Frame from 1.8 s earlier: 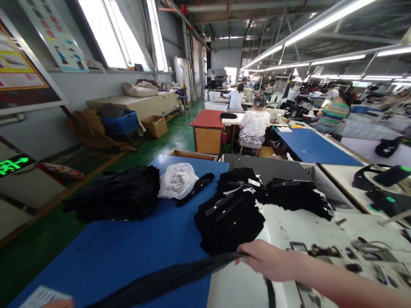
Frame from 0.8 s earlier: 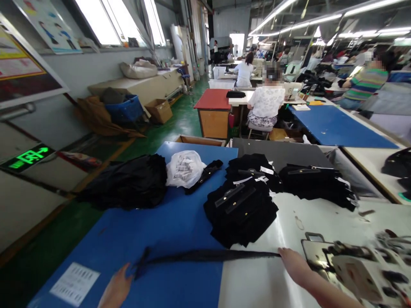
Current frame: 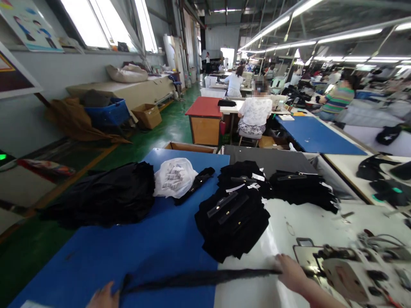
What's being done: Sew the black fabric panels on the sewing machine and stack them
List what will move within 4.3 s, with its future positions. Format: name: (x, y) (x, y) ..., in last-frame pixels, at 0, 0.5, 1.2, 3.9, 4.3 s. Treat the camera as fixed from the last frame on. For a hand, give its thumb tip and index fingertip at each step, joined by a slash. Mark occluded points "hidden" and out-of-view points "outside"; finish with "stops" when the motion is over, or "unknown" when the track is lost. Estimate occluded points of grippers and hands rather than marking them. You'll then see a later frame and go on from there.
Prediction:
stack of black fabric panels: (232, 222) (232, 218) (241, 216) hidden hidden
stack of black fabric panels: (243, 177) (243, 177) (243, 177) (241, 181) (237, 186)
right hand: (279, 273)/(271, 259) (256, 213)/(252, 220) (254, 216)/(246, 223) (260, 183)/(259, 188) (257, 179)/(254, 182)

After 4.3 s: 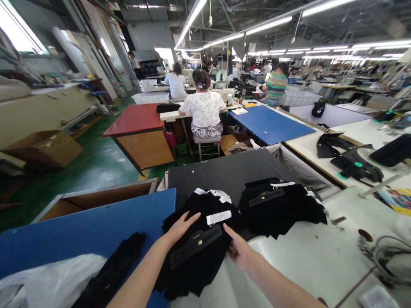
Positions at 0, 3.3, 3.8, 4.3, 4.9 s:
stack of black fabric panels: (281, 207) (278, 202) (265, 201) (255, 204) (229, 223)
left hand: (197, 213)/(189, 212) (274, 205)/(263, 178) (272, 192)/(263, 184) (256, 192)/(248, 187) (224, 230)/(217, 216)

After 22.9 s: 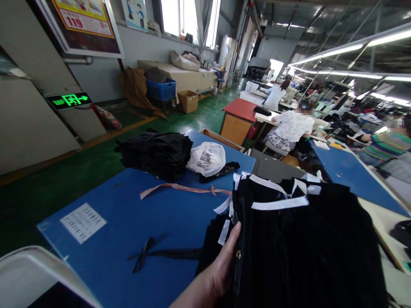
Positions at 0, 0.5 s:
stack of black fabric panels: (302, 248) (273, 204)
left hand: (237, 221)/(263, 235) (234, 175)/(242, 181)

